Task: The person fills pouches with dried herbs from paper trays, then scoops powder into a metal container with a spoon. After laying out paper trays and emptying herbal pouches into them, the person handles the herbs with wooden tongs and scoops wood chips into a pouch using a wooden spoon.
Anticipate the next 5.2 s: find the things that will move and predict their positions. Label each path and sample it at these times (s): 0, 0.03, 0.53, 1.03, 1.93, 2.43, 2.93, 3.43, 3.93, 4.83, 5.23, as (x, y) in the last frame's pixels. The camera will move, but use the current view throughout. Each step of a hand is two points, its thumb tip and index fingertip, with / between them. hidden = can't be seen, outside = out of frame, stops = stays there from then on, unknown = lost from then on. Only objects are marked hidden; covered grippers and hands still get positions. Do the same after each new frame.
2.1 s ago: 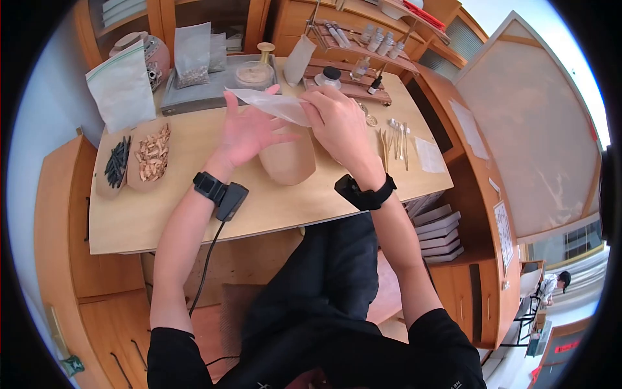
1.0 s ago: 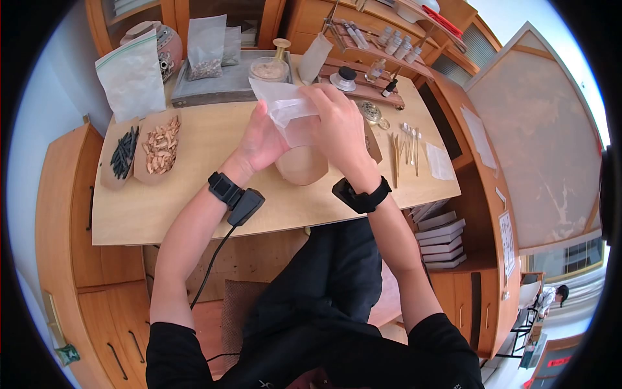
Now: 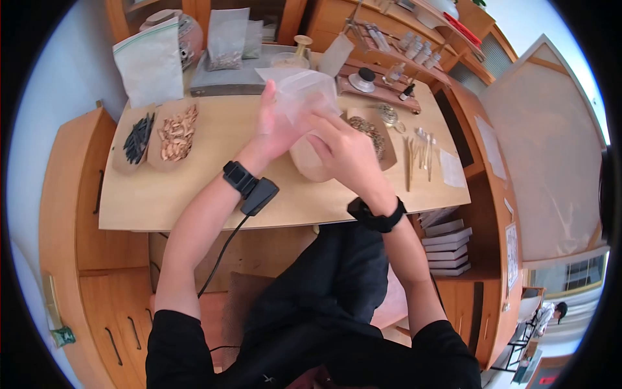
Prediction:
translucent white filter pouch: (303, 95) (301, 94) (298, 91) (301, 91) (297, 88) (297, 88) (295, 87) (294, 86) (295, 89) (287, 86) (290, 87)
brown paper tray for mixed herbs: (372, 136) (372, 136) (372, 136) (367, 138) (368, 140) (369, 142) (371, 145) (372, 144) (379, 134) (335, 112) (340, 109)
left hand: (265, 78)/(314, 79) (264, 78)/(312, 77) (258, 76)/(303, 74) (264, 76)/(304, 72) (261, 75)/(299, 72) (261, 74)/(298, 73) (260, 74)/(297, 74) (258, 74)/(295, 74) (262, 75)/(296, 74) (262, 74)/(301, 70) (266, 75)/(304, 75)
right hand: (315, 138)/(312, 123) (317, 138)/(313, 122) (390, 163)/(407, 143) (361, 165)/(388, 139) (368, 163)/(390, 136) (368, 165)/(391, 136) (373, 169)/(394, 140) (380, 164)/(396, 143) (389, 159)/(408, 134) (363, 142)/(380, 103) (371, 136)/(383, 95)

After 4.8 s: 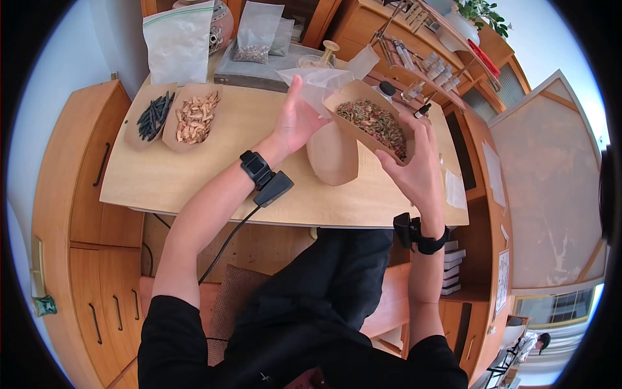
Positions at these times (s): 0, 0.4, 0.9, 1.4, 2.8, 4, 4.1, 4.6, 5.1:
translucent white filter pouch: (317, 88) (320, 89) (320, 92) (322, 94) stops
brown paper tray for mixed herbs: (369, 120) (375, 117) (376, 112) (378, 106) (379, 92) (381, 87) (381, 86) (378, 80) (374, 75)
left hand: (296, 71)/(332, 75) (299, 73)/(333, 80) (303, 74)/(334, 79) (309, 78)/(333, 85) (313, 82)/(338, 92) (311, 82)/(338, 93) stops
right hand: (383, 152)/(404, 117) (392, 147)/(409, 111) (396, 139)/(404, 99) (397, 130)/(400, 91) (406, 105)/(400, 66) (410, 100)/(402, 61) (409, 99)/(402, 59) (410, 96)/(402, 56) (410, 88)/(392, 57)

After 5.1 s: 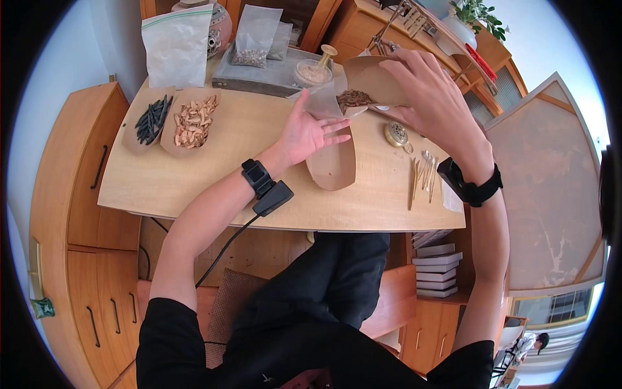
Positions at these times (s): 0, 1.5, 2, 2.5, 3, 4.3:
translucent white filter pouch: (324, 100) (327, 93) (325, 87) (328, 89) (309, 68) (252, 55)
brown paper tray for mixed herbs: (374, 83) (400, 81) (385, 155) (377, 160) (377, 160) hidden
left hand: (307, 88)/(337, 103) (296, 85)/(335, 97) (290, 84)/(333, 98) (291, 83)/(338, 97) (278, 78)/(313, 86) (271, 93)/(290, 94)
right hand: (410, 95)/(392, 65) (424, 113)/(427, 79) (381, 176)/(405, 157) (373, 134)/(388, 111) (348, 60)/(346, 60) (278, 39)/(283, 31)

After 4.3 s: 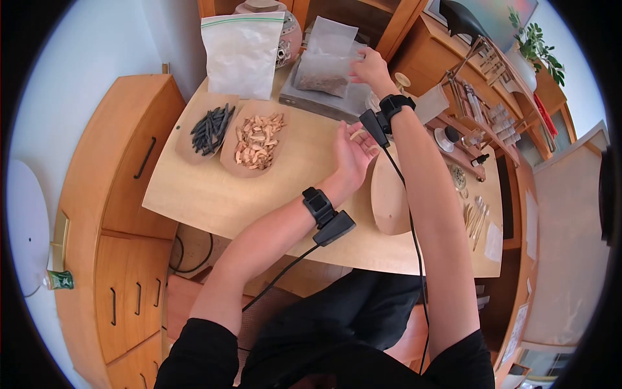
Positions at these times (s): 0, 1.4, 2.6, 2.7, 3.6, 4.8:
brown paper tray for mixed herbs: hidden (447, 212) (374, 181) (365, 175) (362, 176) (305, 153)
empty brown paper tray: (390, 193) (390, 193) (347, 169) (339, 163) hidden hidden
paper tray of wood chips: (255, 139) (255, 139) (255, 139) (255, 139) (413, 206) (421, 229)
left hand: (343, 122)/(362, 126) (369, 127)/(377, 120) (236, 162)/(239, 177) (232, 165)/(236, 176) (398, 231)/(388, 237) (346, 156)/(339, 148)
right hand: (352, 61)/(357, 53) (459, 212)/(459, 212) (373, 186)/(378, 173) (365, 182)/(369, 168) (425, 205)/(430, 196) (485, 245)/(495, 244)

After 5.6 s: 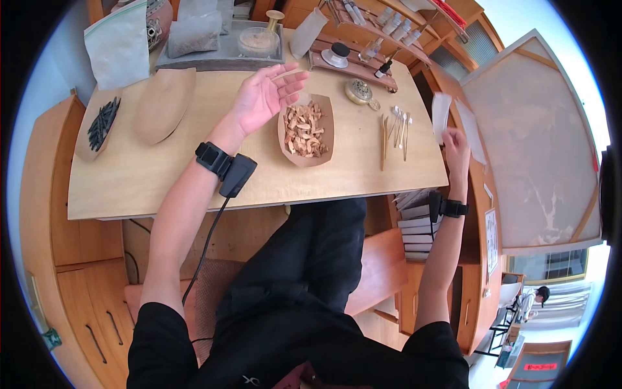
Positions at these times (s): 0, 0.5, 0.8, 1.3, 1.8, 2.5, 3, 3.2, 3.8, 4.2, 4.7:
translucent white filter pouch: (440, 116) (289, 81) (281, 80) (272, 76) (277, 84) (271, 73) (275, 80) (274, 82) (274, 87) (271, 86) (269, 83)
wooden tongs: (384, 142) (384, 142) (384, 142) (384, 142) (384, 142) (384, 142) (384, 142) (384, 140) (384, 133) (364, 117) (341, 114)
left hand: (276, 68)/(298, 68) (257, 58)/(309, 70) (241, 55)/(293, 57) (233, 56)/(281, 51) (246, 57)/(287, 57) (246, 58)/(286, 56) (250, 59)/(285, 57) (245, 60)/(274, 57) (243, 64)/(273, 63) (239, 62)/(270, 61) (238, 60)/(266, 59)
right hand: (445, 133)/(444, 133) (324, 103)/(324, 99) (313, 105)/(315, 100) (300, 88)/(308, 84) (300, 88)/(309, 78) (284, 112)/(282, 100) (295, 115)/(290, 105) (350, 115)/(352, 108) (394, 151)/(402, 154) (388, 117)/(392, 119) (348, 105)/(350, 107)

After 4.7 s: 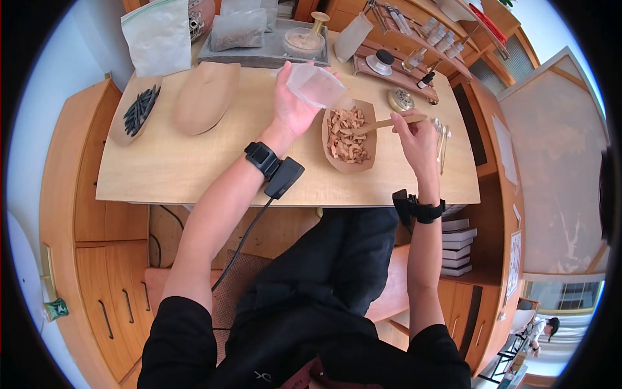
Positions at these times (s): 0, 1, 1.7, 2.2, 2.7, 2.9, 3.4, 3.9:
wooden tongs: (385, 124) (365, 108) (379, 107) (382, 113) (392, 115) (377, 110) (385, 116) (388, 118)
right hand: (393, 116)/(394, 117) (363, 119)/(370, 104) (388, 102)/(388, 103) (389, 112)/(390, 111) (398, 122)/(401, 111) (383, 118)/(384, 108) (390, 113)/(394, 111) (395, 115)/(395, 115)

